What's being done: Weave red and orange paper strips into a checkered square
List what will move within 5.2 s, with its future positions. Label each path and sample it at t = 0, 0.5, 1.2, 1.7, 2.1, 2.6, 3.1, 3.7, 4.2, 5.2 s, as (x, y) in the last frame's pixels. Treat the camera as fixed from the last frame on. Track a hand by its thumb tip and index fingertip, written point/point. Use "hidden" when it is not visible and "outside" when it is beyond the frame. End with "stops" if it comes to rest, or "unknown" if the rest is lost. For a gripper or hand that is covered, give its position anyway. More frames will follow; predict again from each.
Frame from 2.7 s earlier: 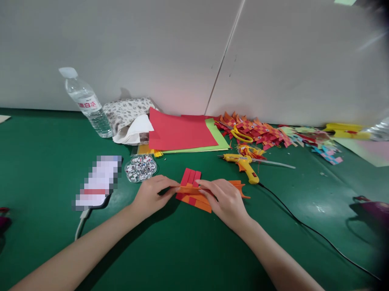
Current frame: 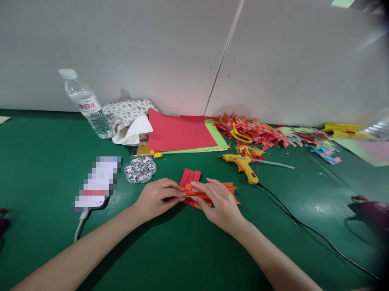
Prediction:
folded orange paper strip: (204, 192) (202, 193) (200, 191) (195, 192) (189, 187) (190, 185) (190, 189) (190, 190) (190, 193) (192, 192)
left hand: (182, 198)/(186, 197) (182, 197)/(186, 192) (178, 191)/(182, 181) (171, 185)/(173, 186) (165, 192)/(177, 186) (176, 193)/(177, 192) (174, 188)/(176, 184) (175, 190)/(178, 185) (174, 194)/(178, 193) (175, 195)/(182, 188)
right hand: (197, 195)/(191, 185) (198, 194)/(191, 189) (202, 193)/(196, 191) (207, 189)/(206, 172) (214, 190)/(200, 176) (205, 191)/(198, 179) (203, 187)/(196, 175) (202, 190)/(195, 177) (200, 194)/(195, 180) (206, 192)/(199, 183)

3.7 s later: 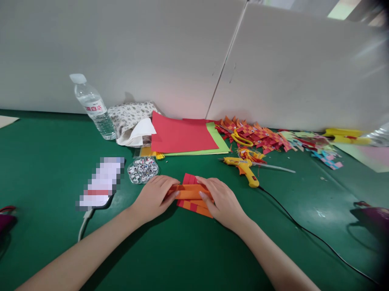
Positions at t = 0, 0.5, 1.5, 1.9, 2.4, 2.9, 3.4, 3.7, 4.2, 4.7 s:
folded orange paper strip: (191, 192) (192, 195) (194, 194) (197, 195) (197, 193) (199, 184) (199, 183) (201, 187) (198, 189) (194, 184)
left hand: (177, 192)/(180, 186) (176, 195)/(180, 195) (177, 196)/(184, 190) (177, 196)/(183, 192) (177, 193)/(182, 190) (176, 192)/(179, 191) (173, 189)/(177, 189) (172, 193)/(177, 192) (175, 192)/(172, 191) (179, 191)/(182, 184)
right hand: (204, 192)/(197, 179) (202, 196)/(197, 182) (208, 194)/(201, 185) (199, 199)/(196, 186) (198, 195)/(195, 184) (203, 193)/(198, 186) (207, 192)/(203, 184) (220, 191)/(213, 189) (224, 187)/(218, 185) (202, 205)/(201, 195)

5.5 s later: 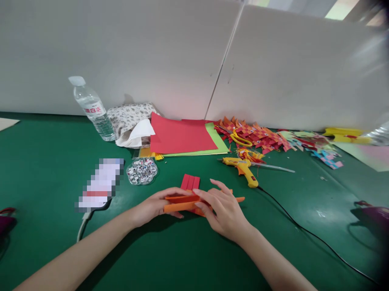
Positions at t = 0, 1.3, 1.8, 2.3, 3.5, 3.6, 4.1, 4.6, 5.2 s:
folded orange paper strip: (199, 202) (200, 199) (198, 195) (196, 196) (190, 188) (190, 187) (190, 187) (188, 189) (188, 190)
left hand: (177, 204)/(189, 194) (180, 194)/(180, 192) (180, 194)/(179, 192) (178, 193)/(181, 191) (174, 199)/(182, 190) (177, 200)/(183, 192) (177, 193)/(180, 193) (175, 190)/(174, 193) (176, 192)/(176, 193)
right hand: (201, 202)/(194, 193) (197, 201)/(194, 192) (194, 204)/(193, 186) (194, 204)/(192, 189) (210, 193)/(200, 176) (209, 193)/(198, 179) (204, 193)/(199, 184) (200, 191)/(193, 185) (200, 192)/(193, 183)

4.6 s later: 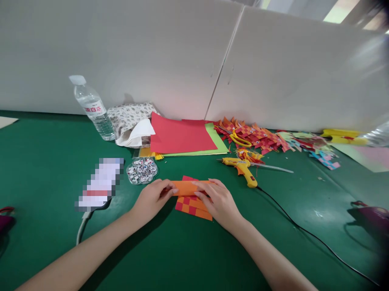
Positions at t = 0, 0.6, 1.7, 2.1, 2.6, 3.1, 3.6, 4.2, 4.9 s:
folded orange paper strip: (188, 188) (188, 189) (189, 195) (195, 194) (199, 196) (200, 199) (206, 194) stops
left hand: (175, 189)/(174, 192) (176, 192)/(176, 193) (179, 197)/(183, 192) (178, 196)/(184, 196) (179, 196)/(184, 194) (180, 199)/(185, 200) (177, 193)/(181, 190) stops
right hand: (200, 191)/(193, 184) (200, 191)/(194, 183) (200, 193)/(193, 186) (199, 194)/(194, 183) (202, 192)/(194, 189) (199, 197)/(189, 194) (208, 189)/(200, 183) stops

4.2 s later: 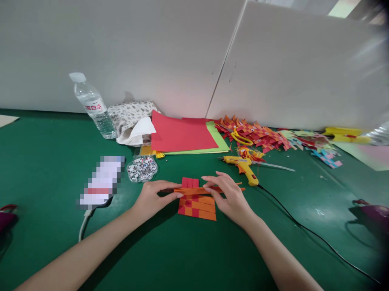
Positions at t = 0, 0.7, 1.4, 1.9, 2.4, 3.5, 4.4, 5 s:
folded orange paper strip: (205, 191) (206, 192) (208, 192) (204, 198) (196, 189) (196, 184) stops
left hand: (180, 193)/(181, 187) (179, 191)/(180, 188) (179, 193)/(183, 191) (182, 200)/(186, 202) (176, 188)/(179, 190) (180, 188)/(182, 190) (180, 189)/(181, 192) (177, 185)/(178, 188)
right hand: (210, 187)/(202, 179) (210, 187)/(202, 180) (210, 190)/(198, 185) (203, 199)/(189, 196) (212, 182)/(211, 177) (210, 178)/(215, 168) (223, 171)/(227, 163) (219, 171)/(222, 176)

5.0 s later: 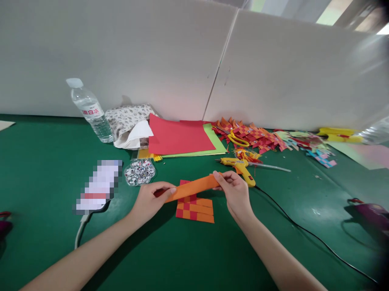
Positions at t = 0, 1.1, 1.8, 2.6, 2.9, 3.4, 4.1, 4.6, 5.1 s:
folded orange paper strip: (193, 188) (193, 191) (185, 206) (184, 208) (184, 206) (182, 208) (189, 208) (194, 203) (198, 197)
left hand: (174, 188)/(176, 191) (175, 192)/(175, 197) (197, 193)/(198, 202) (195, 190)/(197, 196) (194, 189)/(197, 195) (195, 190)/(197, 197) (196, 190)/(186, 202) (197, 195)/(182, 204) (198, 196)/(183, 209)
right hand: (215, 173)/(218, 178) (215, 178)/(225, 172) (211, 180)/(219, 175) (199, 186)/(208, 168) (206, 179)/(209, 168) (214, 175)/(215, 164) (205, 182)/(216, 162) (203, 184)/(208, 167) (208, 179)/(217, 164)

